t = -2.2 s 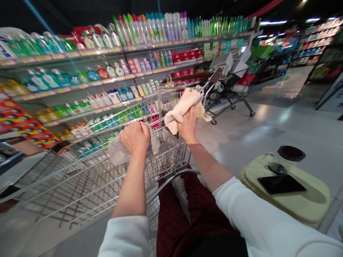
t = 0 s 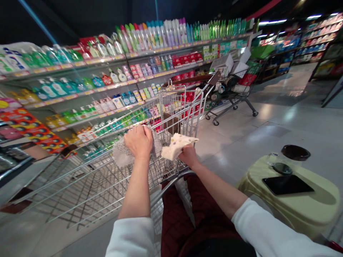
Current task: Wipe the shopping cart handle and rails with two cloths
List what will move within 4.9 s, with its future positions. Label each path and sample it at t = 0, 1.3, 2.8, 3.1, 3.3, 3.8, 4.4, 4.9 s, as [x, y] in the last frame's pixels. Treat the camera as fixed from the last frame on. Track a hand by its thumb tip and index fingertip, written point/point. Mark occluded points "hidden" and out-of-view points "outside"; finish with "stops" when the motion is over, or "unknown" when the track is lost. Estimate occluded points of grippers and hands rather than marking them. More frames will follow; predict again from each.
gray fluffy cloth: [136, 147] [120, 156] [111, 160] [115, 159] [113, 160] [108, 162] [109, 162] [111, 160]
cream polka-dot cloth: hidden hidden [155, 148] [158, 163] [154, 153] [146, 150] [155, 153] [184, 110]
left hand: [145, 127]/[145, 132] [121, 137]/[122, 143] [116, 142]/[118, 147] stops

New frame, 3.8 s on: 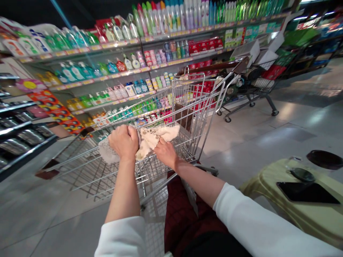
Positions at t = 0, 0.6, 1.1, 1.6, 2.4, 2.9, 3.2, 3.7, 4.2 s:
gray fluffy cloth: [121, 146] [122, 146] [124, 144] [131, 145] [149, 142] [149, 148] [155, 155] [134, 143] [142, 163]
cream polka-dot cloth: [156, 138] [166, 142] [200, 101] [210, 99] stops
left hand: [129, 128]/[130, 134] [129, 128]/[130, 133] [130, 128]/[131, 133] [145, 132]/[137, 128] [164, 144]/[165, 132] [157, 145]/[149, 133] [156, 149]/[151, 138] [138, 144]/[133, 134] [153, 164]/[148, 155]
right hand: [154, 150]/[151, 149] [169, 144]/[163, 140] [190, 102]/[192, 103] [199, 102]/[200, 102] stops

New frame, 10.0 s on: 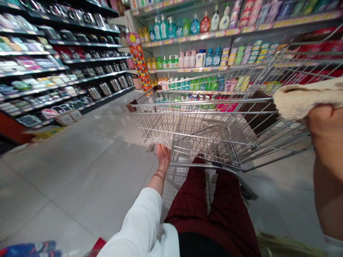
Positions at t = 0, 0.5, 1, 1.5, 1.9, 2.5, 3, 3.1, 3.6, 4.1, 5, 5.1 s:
gray fluffy cloth: hidden [166, 130] [169, 137] [172, 143] [173, 137] [178, 144] [187, 138] [191, 139] [185, 148] [191, 142] [199, 142] [198, 140]
cream polka-dot cloth: hidden [317, 97] [316, 97] [317, 96] [316, 95] [318, 96] [321, 95] [321, 97] [321, 94] [320, 96] [324, 95] [325, 93]

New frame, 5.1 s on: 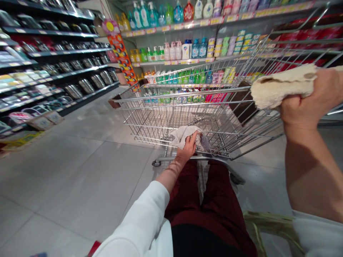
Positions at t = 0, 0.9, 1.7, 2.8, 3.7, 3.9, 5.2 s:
gray fluffy cloth: [188, 136] [184, 148] [188, 149] [178, 105] [171, 97] stops
cream polka-dot cloth: [296, 85] [296, 86] [300, 87] [307, 86] [277, 98] [244, 121] [220, 132]
left hand: [194, 144]/[195, 133] [190, 154]/[192, 143] [189, 154]/[191, 147] [181, 103]/[183, 98] [183, 84]/[181, 89] stops
right hand: [287, 94]/[295, 85] [288, 94]/[297, 85] [282, 96]/[296, 84] [288, 90]/[296, 82] [262, 106]/[264, 102] [233, 123]/[235, 122] [213, 140]/[207, 134]

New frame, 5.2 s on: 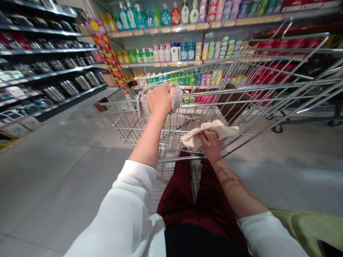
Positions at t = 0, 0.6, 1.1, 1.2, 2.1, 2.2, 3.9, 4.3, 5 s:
cream polka-dot cloth: [210, 132] [213, 136] [208, 148] [228, 141] [256, 137] [250, 139] [239, 146] [235, 145] [239, 169]
right hand: [204, 140]/[197, 135] [208, 143]/[203, 139] [208, 153]/[204, 149] [224, 146]/[221, 140] [245, 143]/[244, 137] [242, 142]/[242, 136] [242, 153]/[240, 149] [230, 142]/[234, 139] [241, 168]/[240, 167]

